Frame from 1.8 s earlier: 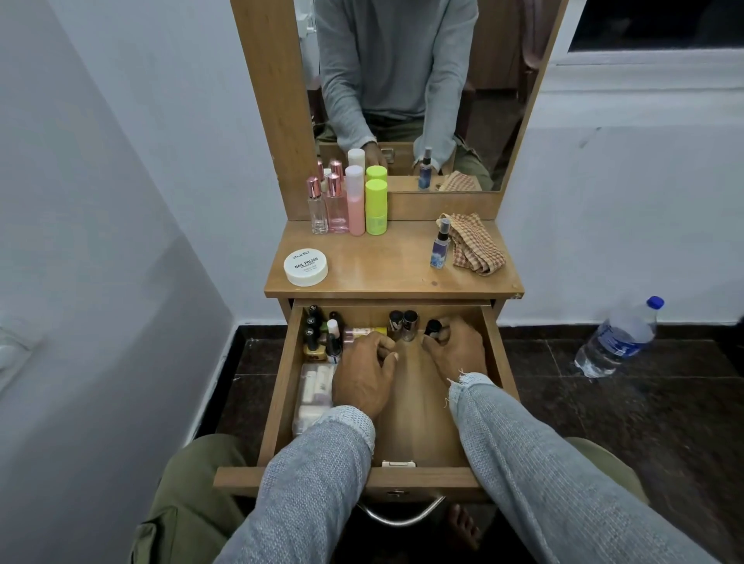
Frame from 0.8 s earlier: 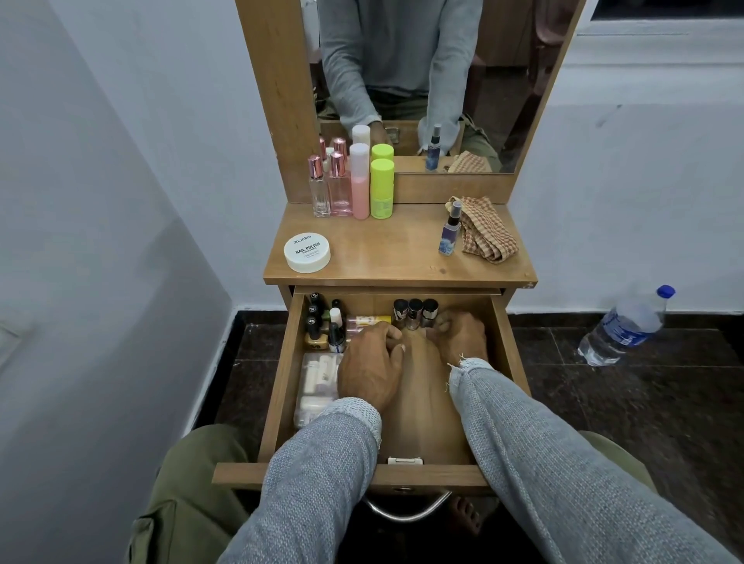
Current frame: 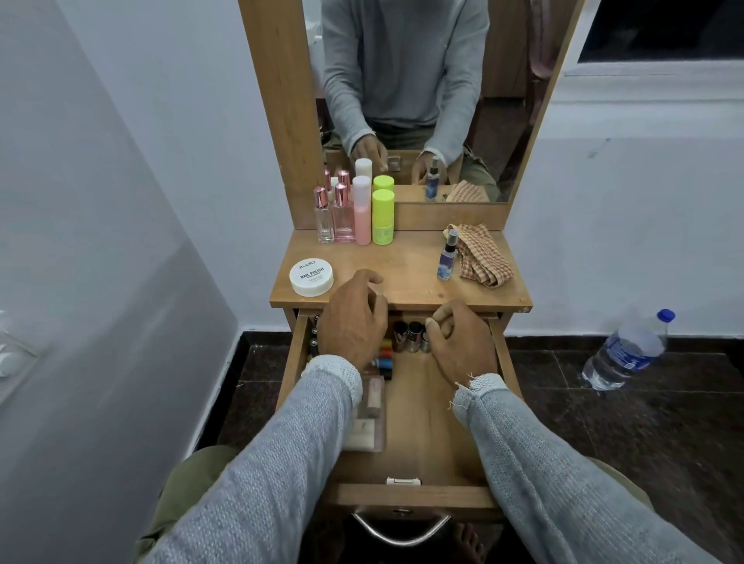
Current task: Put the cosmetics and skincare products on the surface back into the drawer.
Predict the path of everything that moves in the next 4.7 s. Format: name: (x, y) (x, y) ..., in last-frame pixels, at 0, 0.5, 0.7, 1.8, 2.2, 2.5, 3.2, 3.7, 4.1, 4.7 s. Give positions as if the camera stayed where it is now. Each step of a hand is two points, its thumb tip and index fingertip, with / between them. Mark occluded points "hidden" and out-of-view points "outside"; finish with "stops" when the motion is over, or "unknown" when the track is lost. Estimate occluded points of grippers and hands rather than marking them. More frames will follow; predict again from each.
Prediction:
small blue spray bottle: (448, 257) (448, 257) (448, 252) (447, 352) (447, 350) (447, 349) (444, 337) stops
lime green bottle: (382, 217) (382, 217) (382, 217) (382, 217) (382, 217) (382, 217) (382, 217) (382, 217) (396, 210) (406, 298)
left hand: (381, 290)/(380, 276) (391, 256)/(387, 236) (396, 274)/(390, 250) (383, 354)/(386, 339) (381, 354)/(383, 341) (381, 355)/(383, 342) (382, 354)/(382, 341) (396, 238)/(393, 193) (387, 213)/(386, 194) (419, 295)/(402, 270)
right hand: (430, 319)/(436, 323) (437, 270)/(458, 253) (437, 261)/(450, 250) (435, 354)/(450, 359) (433, 355)/(449, 359) (440, 364)/(449, 366) (449, 350)/(447, 356) (416, 362)/(424, 370) (412, 361)/(417, 360) (396, 341)/(419, 309)

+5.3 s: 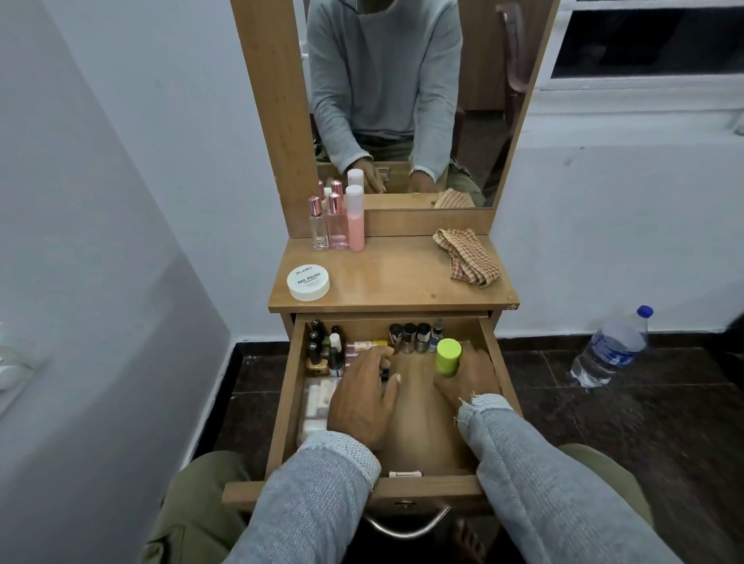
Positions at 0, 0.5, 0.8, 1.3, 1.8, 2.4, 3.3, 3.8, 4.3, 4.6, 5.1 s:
lime green bottle: (448, 357) (449, 356) (455, 350) (453, 334) stops
pink bottle with white cap: (356, 219) (356, 219) (356, 219) (356, 219) (356, 219) (356, 219) (383, 213) stops
wide pink perfume bottle with rose cap: (337, 223) (337, 223) (337, 223) (337, 223) (337, 223) (337, 223) (337, 223) (337, 223) (331, 220) (333, 222) (353, 237)
left hand: (398, 374)/(394, 351) (392, 374)/(389, 350) (392, 375)/(390, 352) (392, 375)/(390, 353) (391, 370)/(389, 349) (328, 242)/(328, 227) (325, 239)/(312, 227) (324, 236)/(302, 208) (321, 229)/(318, 194) (325, 226)/(321, 193) (330, 223)/(330, 177)
right hand: (438, 376)/(450, 360) (442, 379)/(455, 379) (428, 388)/(438, 369) (432, 380)/(448, 359) (423, 363)/(432, 352) (367, 289)/(365, 270) (372, 234)/(386, 218) (381, 238)/(402, 213) (336, 229)/(329, 187) (342, 233)/(330, 191) (351, 235)/(344, 196)

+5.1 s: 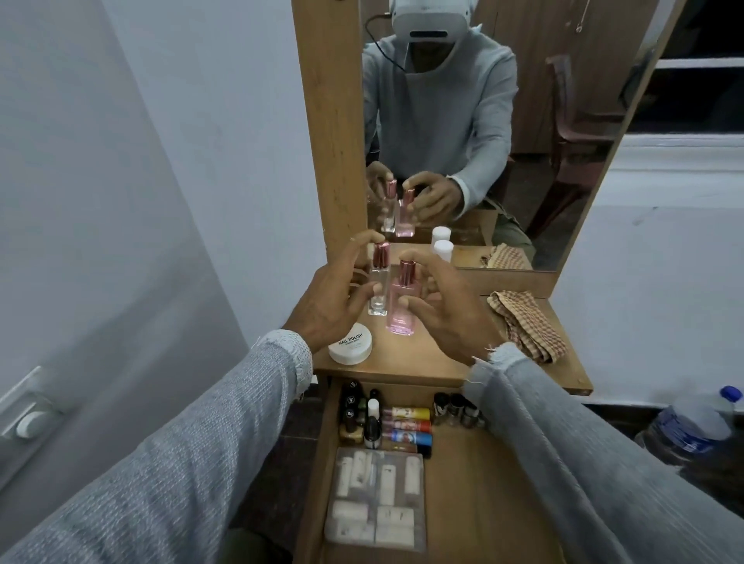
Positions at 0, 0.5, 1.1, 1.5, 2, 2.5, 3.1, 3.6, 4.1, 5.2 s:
pink bottle with white cap: (443, 254) (443, 254) (443, 254) (443, 254) (443, 254) (443, 254) (443, 254) (443, 254) (443, 254) (440, 281)
slim clear perfume bottle with rose cap: (379, 281) (455, 495) (457, 496) (456, 489) (458, 493) (459, 495) (452, 469) (452, 468) (445, 469) (445, 469)
wide pink perfume bottle with rose cap: (403, 301) (483, 500) (481, 500) (479, 492) (480, 495) (476, 488) (466, 466) stops
left hand: (381, 286)/(385, 239) (453, 489)/(464, 437) (453, 487)/(460, 438) (448, 480)/(448, 473) (449, 480)/(451, 475) (459, 524)/(460, 462) (446, 486)/(461, 449) (446, 485)/(458, 453) (450, 418)/(453, 398) (451, 298)/(443, 290)
right hand: (402, 300)/(398, 259) (482, 493)/(468, 448) (482, 492)/(459, 459) (476, 485)/(463, 467) (479, 482)/(473, 475) (479, 528)/(468, 471) (476, 506)/(466, 449) (476, 505)/(463, 453) (472, 443)/(472, 425) (492, 349)/(494, 338)

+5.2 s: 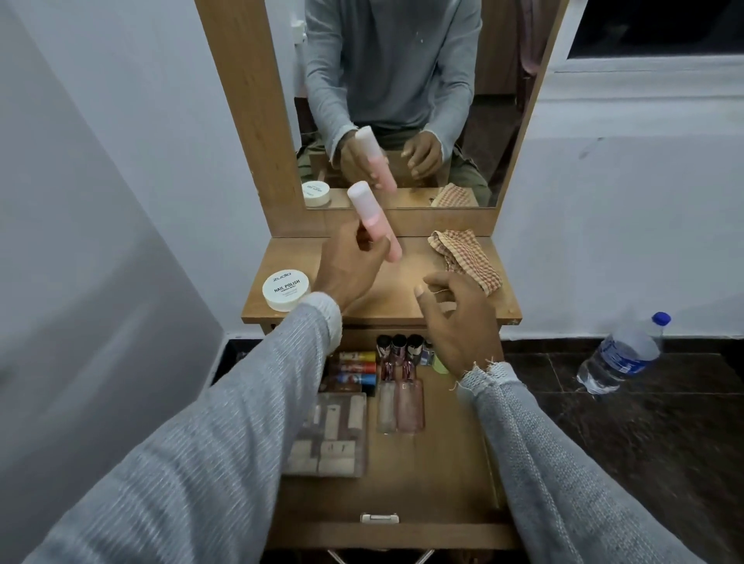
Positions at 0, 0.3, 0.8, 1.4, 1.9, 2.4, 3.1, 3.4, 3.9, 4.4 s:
pink bottle with white cap: (375, 221) (388, 321) (439, 417) (439, 408) (436, 408) (434, 408) hidden hidden hidden (435, 390)
round white nail polish remover tub: (286, 290) (286, 290) (286, 290) (286, 290) (286, 290) (286, 290) (285, 290) (289, 287) (372, 392) (394, 445)
left hand: (385, 238)/(380, 231) (389, 338)/(393, 327) (379, 421)/(385, 410) (384, 431)/(380, 404) (390, 431)/(383, 402) (390, 430)/(382, 400) (294, 297)/(264, 271) (308, 308)/(266, 260) (382, 430)/(357, 348) (380, 442)/(372, 425)
right hand: (423, 285)/(426, 275) (398, 341)/(397, 324) (433, 430)/(453, 401) (422, 453)/(449, 401) (434, 429)/(440, 396) (433, 450)/(439, 383) (380, 411)/(387, 370) (381, 410)/(388, 374) (399, 391)/(395, 399) (408, 446)/(417, 442)

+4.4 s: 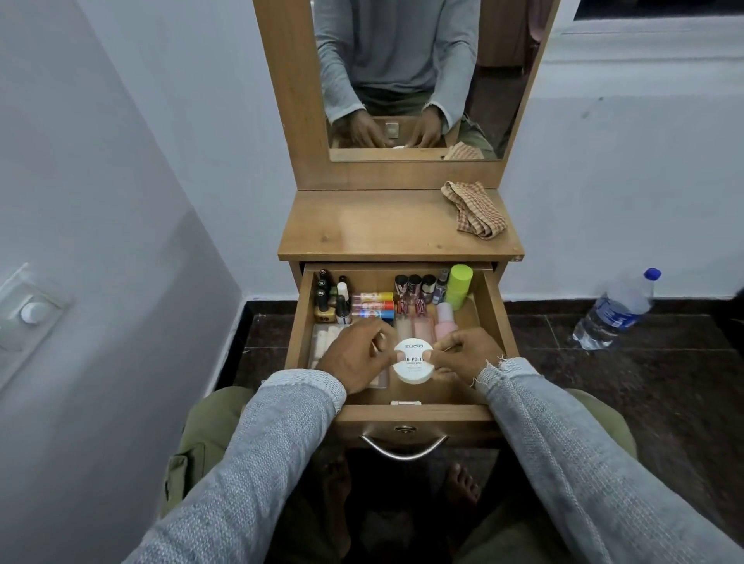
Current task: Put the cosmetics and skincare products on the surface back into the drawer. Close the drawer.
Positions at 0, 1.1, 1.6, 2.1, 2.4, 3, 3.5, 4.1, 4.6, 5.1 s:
round white nail polish remover tub: (413, 361) (414, 374) (413, 373) (414, 380) (414, 380) (414, 380) (414, 380) hidden hidden hidden
wooden drawer with metal handle: (405, 424) (405, 424) (405, 424) (405, 424) (405, 424) (404, 419) (401, 364) (399, 291) (398, 280) (398, 278)
left hand: (401, 355)/(393, 343) (395, 369)/(394, 362) (396, 363)/(393, 359) (387, 341)/(391, 335) (389, 426)/(396, 442) (367, 429)/(372, 443) (368, 375)/(372, 385) (370, 301)/(372, 308) (369, 287)/(373, 294) (371, 283)/(375, 296)
right hand: (424, 360)/(432, 358) (429, 373)/(434, 360) (427, 373)/(431, 359) (423, 346)/(430, 365) (413, 429)/(422, 459) (419, 436)/(424, 443) (413, 377)/(417, 383) (409, 301)/(417, 306) (407, 286)/(413, 292) (407, 286)/(412, 291)

